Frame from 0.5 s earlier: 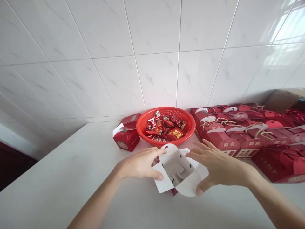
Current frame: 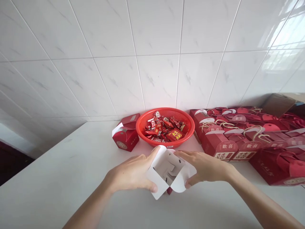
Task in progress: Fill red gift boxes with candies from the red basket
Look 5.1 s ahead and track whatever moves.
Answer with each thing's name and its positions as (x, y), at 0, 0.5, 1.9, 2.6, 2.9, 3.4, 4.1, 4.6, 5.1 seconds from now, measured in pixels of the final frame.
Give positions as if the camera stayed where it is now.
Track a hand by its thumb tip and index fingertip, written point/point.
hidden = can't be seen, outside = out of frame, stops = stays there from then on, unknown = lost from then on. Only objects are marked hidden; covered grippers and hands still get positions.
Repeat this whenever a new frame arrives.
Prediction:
handful of red wrapped candies: hidden hidden hidden hidden hidden (173, 119) (178, 120) stops
left hand: (155, 192)/(164, 156) (157, 184)/(163, 149) (165, 129)/(166, 128) (163, 115)/(165, 113) (166, 113)/(167, 112) (170, 117)/(172, 115) (171, 125)/(170, 121) (171, 135)/(176, 134) (175, 139)/(175, 137)
right hand: (186, 186)/(170, 153) (187, 173)/(173, 150) (173, 121)/(175, 118) (176, 114)/(180, 115) (173, 116)/(177, 116) (170, 120)/(172, 119) (177, 115)/(179, 114) stops

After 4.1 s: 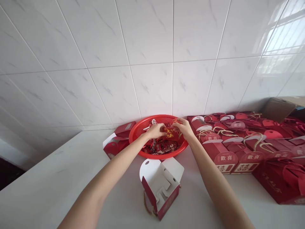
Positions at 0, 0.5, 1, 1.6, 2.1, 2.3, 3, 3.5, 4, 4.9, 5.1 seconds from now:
left hand: (167, 134)/(166, 129) (166, 146)/(172, 144) (170, 150)/(172, 147) (170, 128)/(167, 126) (165, 129)/(167, 122) (166, 129)/(168, 121) (176, 148)/(172, 145) (170, 136)/(165, 136) (166, 126)/(160, 130) (160, 154)/(170, 148) (164, 154)/(171, 152)

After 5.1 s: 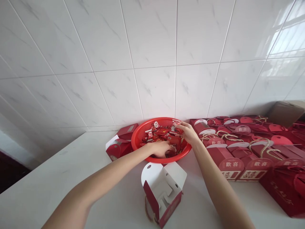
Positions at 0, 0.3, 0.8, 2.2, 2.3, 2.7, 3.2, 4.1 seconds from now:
handful of red wrapped candies: (177, 127) (178, 127) (177, 127) (183, 124) (183, 123) (182, 123) (181, 125) (163, 170)
square red and gold candy packet: hidden hidden hidden hidden hidden (162, 134) (165, 130) (141, 141)
left hand: (166, 158)/(173, 155) (167, 148)/(169, 143) (161, 128)/(161, 128) (181, 148)/(179, 139) (179, 145)/(176, 140) (168, 132)/(164, 134) (161, 128)/(163, 130) (134, 134)/(134, 139)
right hand: (173, 125)/(177, 126) (174, 125)/(178, 126) (173, 125)/(178, 126) (181, 119)/(186, 122) (181, 119)/(186, 122) (180, 120)/(184, 122) (179, 120)/(181, 122) (158, 185)/(152, 180)

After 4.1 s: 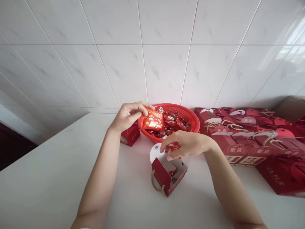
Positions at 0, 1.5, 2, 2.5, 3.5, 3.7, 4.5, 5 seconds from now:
red gift box with rope handles: (169, 172) (169, 172) (164, 173) (156, 179) (181, 176) (178, 170) (186, 169) (189, 178)
square red and gold candy packet: (153, 120) (170, 167) hidden hidden hidden hidden hidden hidden
left hand: (145, 113)/(145, 119) (164, 139)/(167, 138) unknown
right hand: (168, 161)/(161, 157) (176, 124)/(173, 120) (179, 159)/(174, 149) (168, 178)/(164, 171) (182, 173)/(181, 161) (185, 157)/(176, 152) (198, 154)/(201, 158) (188, 166)/(191, 158)

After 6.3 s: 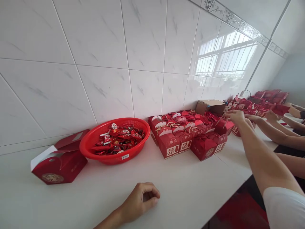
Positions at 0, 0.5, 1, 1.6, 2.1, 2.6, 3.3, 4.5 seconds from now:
red gift box with rope handles: (224, 128) (214, 127) hidden hidden hidden hidden hidden hidden
red gift box with white-lined flaps: (58, 165) (58, 165) (58, 165) (60, 168) (63, 178) (103, 200) (123, 190) (127, 188)
left hand: (160, 202)/(158, 203) (156, 202)/(158, 202) (159, 206)/(162, 202) (59, 143)/(61, 149) (58, 165)/(40, 175) (85, 193)/(102, 188) unknown
right hand: (222, 113)/(224, 114) (211, 112)/(212, 115) (177, 112)/(179, 112) (126, 152)/(124, 155) (111, 165)/(110, 169) (100, 204)/(96, 199) (142, 171)/(138, 169) (142, 163)/(141, 169)

